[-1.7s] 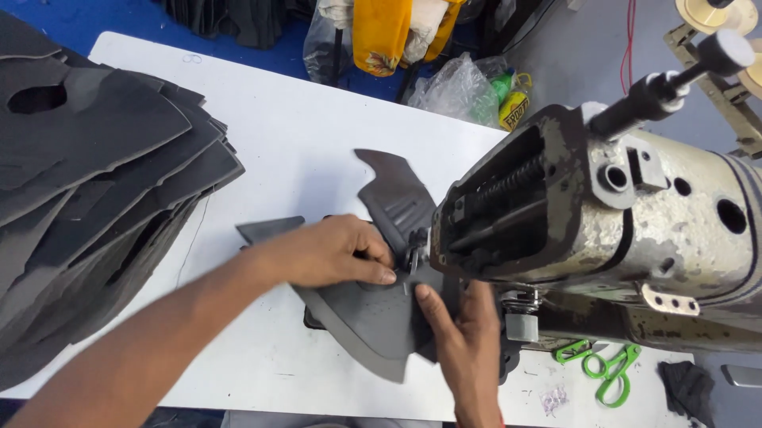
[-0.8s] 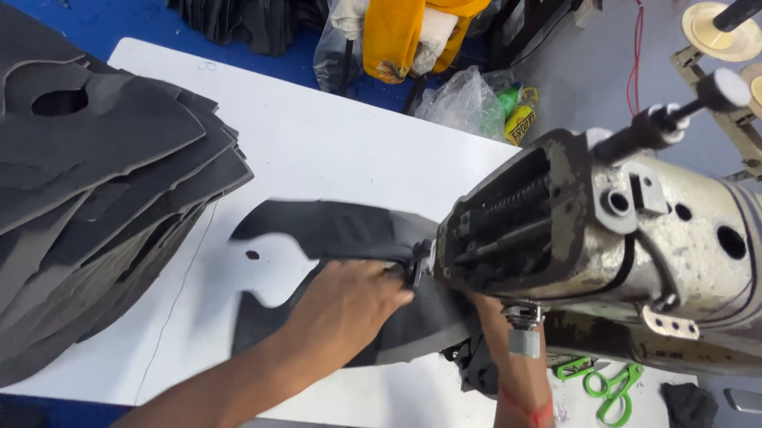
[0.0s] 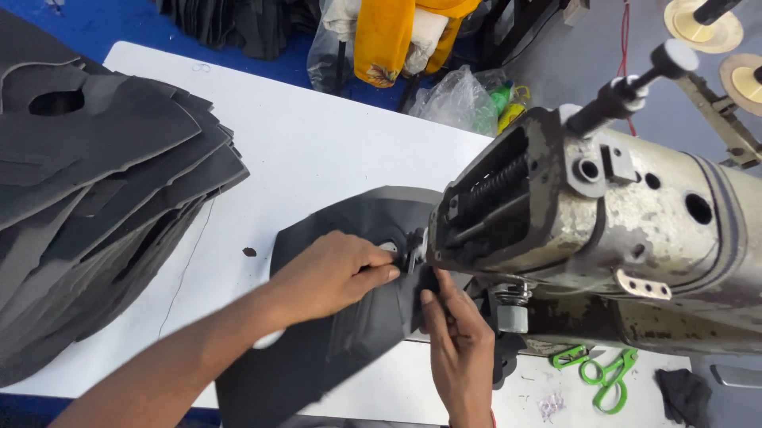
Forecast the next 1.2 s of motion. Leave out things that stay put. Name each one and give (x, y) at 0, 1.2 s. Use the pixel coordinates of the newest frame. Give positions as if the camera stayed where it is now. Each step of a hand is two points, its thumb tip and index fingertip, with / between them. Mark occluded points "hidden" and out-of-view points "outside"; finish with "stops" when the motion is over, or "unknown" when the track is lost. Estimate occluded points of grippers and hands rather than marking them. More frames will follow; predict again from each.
dark grey shoe upper: (357, 297) (396, 256)
left hand: (395, 274)/(381, 281) (402, 288)/(415, 242)
right hand: (423, 300)/(437, 267) (452, 311)/(456, 275)

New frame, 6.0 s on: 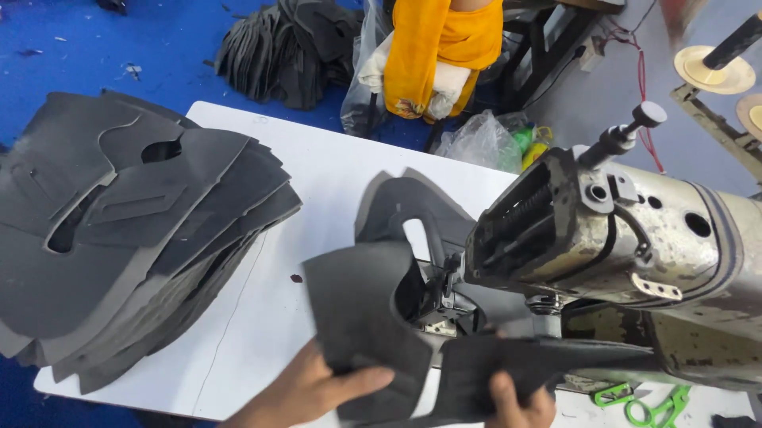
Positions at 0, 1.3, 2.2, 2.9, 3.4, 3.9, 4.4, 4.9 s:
dark grey shoe upper: (399, 345) (419, 338) (419, 340) (417, 339) (416, 331) (412, 319) (413, 314) (424, 312)
black U-shaped strip: hidden (458, 388) (443, 390) (441, 388) (429, 350) (427, 338) (428, 330) (439, 325)
left hand: (383, 379)/(391, 343) (406, 379)/(416, 363) (422, 396)/(418, 375) (415, 381)/(415, 363) (416, 382)/(417, 372) (412, 376)/(416, 355) (415, 365)/(418, 349) (422, 357)/(423, 336)
right hand: (503, 397)/(505, 374) (448, 418)/(445, 381) (473, 413)/(485, 397) (465, 401)/(478, 390) (429, 359)/(445, 346) (429, 342)/(429, 323) (430, 333)/(431, 310) (437, 319)/(452, 316)

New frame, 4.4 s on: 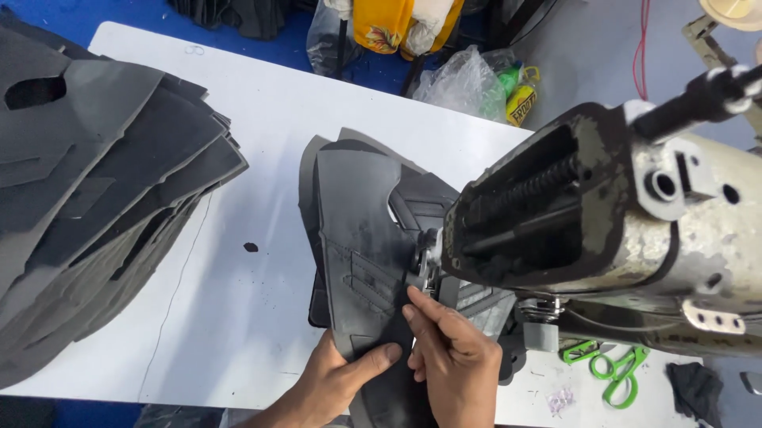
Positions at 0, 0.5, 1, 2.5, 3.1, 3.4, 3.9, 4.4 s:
dark grey shoe upper: (417, 190) (417, 190) (303, 231) hidden hidden hidden hidden hidden
dark grey shoe upper: (393, 291) (405, 290) (402, 293) (396, 274) (404, 260) (403, 253) (414, 270) (403, 275)
black U-shaped strip: (408, 309) (421, 306) (411, 318) (412, 280) (418, 260) (417, 252) hidden hidden
left hand: (392, 348)/(396, 328) (401, 339)/(403, 315) (402, 333)/(406, 301) (406, 306)/(415, 289) (409, 298)/(383, 255) (406, 287)/(383, 246) (421, 251)/(426, 226) (423, 241)/(445, 227)
right hand: (411, 314)/(413, 287) (419, 300)/(436, 297) (405, 134)/(412, 125) (449, 316)/(411, 283) (438, 315)/(442, 291) (440, 307)/(437, 286) (432, 295)/(438, 278) (435, 294)/(459, 264)

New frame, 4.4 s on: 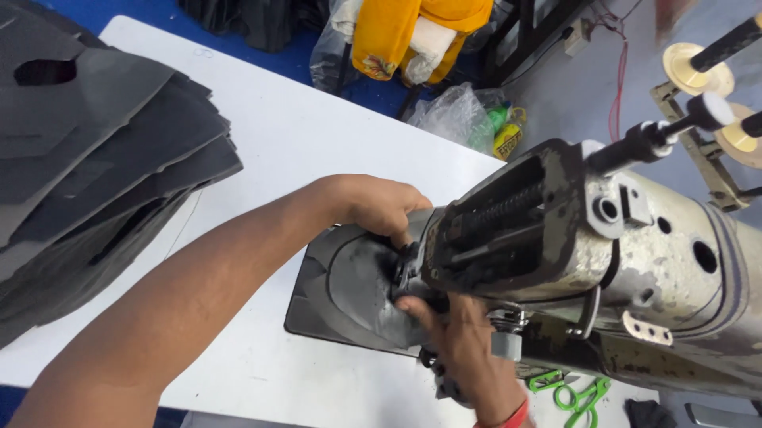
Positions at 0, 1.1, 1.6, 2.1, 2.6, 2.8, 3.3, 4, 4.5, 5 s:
dark grey shoe upper: (381, 279) (388, 291) (381, 299) (369, 312) (371, 317) (365, 313) (374, 301) (391, 280) (356, 276) (357, 288)
black U-shaped strip: hidden (391, 291) (393, 276) (385, 306) (388, 299) (385, 295) (389, 273) (405, 239) (351, 243) hidden
left hand: (403, 249)/(424, 238) (382, 304)/(382, 304) (388, 264)/(358, 248) (385, 298)/(393, 243) (384, 306)/(384, 258) (383, 303)/(385, 252) (388, 283)/(391, 224) (393, 239)/(396, 199) (321, 313)/(323, 291) (368, 252)/(386, 253)
right hand: (410, 299)/(435, 273) (412, 318)/(412, 292) (400, 313)/(401, 282) (397, 320)/(404, 290) (393, 332)/(406, 299) (390, 332)/(402, 301) (388, 321)/(402, 293) (401, 309)/(411, 287) (404, 342)/(412, 301) (416, 332)/(416, 300)

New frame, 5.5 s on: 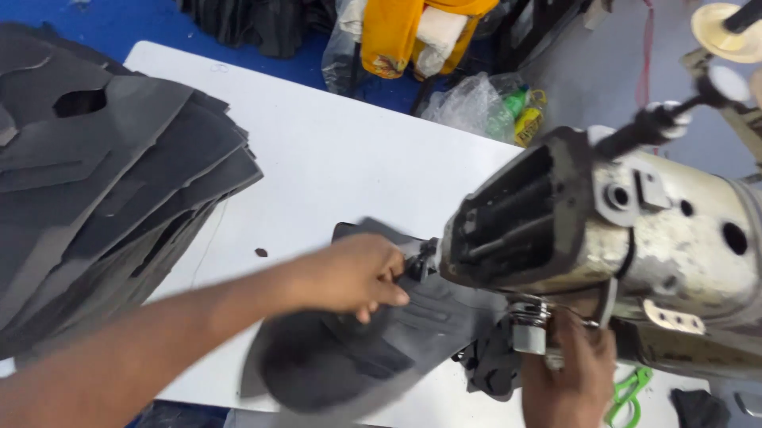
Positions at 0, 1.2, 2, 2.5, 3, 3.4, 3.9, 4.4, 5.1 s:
dark grey shoe upper: (387, 321) (402, 304) (401, 293) (386, 276) (380, 282) (379, 306) (394, 304) (409, 294) (412, 267)
black U-shaped strip: hidden (425, 293) (408, 274) (398, 262) hidden hidden hidden (415, 282) (426, 243)
left hand: (404, 299)/(382, 295) (406, 320)/(392, 322) (411, 294)/(403, 288) (425, 304)/(408, 288) (409, 304)/(394, 301) (411, 293)/(390, 300) (415, 299)/(409, 288) (409, 347)/(413, 299) (420, 297)/(426, 253)
right hand: (518, 328)/(535, 311) (413, 353)/(463, 296) (439, 299)/(458, 278) (478, 280)/(475, 265) (468, 314)/(480, 300) (438, 326)/(463, 291) (419, 379)/(446, 328) (456, 380)/(469, 334) (474, 315)/(481, 299)

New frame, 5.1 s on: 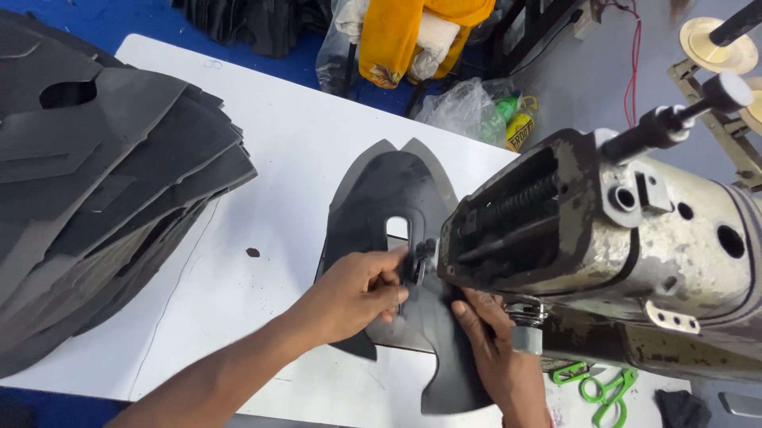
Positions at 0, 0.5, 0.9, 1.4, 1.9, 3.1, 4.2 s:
dark grey shoe upper: (399, 262) (404, 253) (402, 233) (386, 207) (383, 214) (379, 242) (374, 243)
black U-shaped strip: (413, 238) (419, 226) (413, 210) (405, 195) (406, 198) (381, 211) (370, 214)
left hand: (406, 291)/(412, 248) (407, 279)/(419, 243) (404, 255)/(405, 222) (351, 216)/(339, 199) (337, 208)/(332, 205) (293, 298)/(292, 290) (291, 301)/(289, 294)
right hand: (459, 310)/(466, 293) (458, 297)/(461, 281) (479, 279)/(480, 260) (492, 268)/(493, 254) (490, 274)/(487, 259) (485, 317)/(489, 311) (491, 283)/(498, 281)

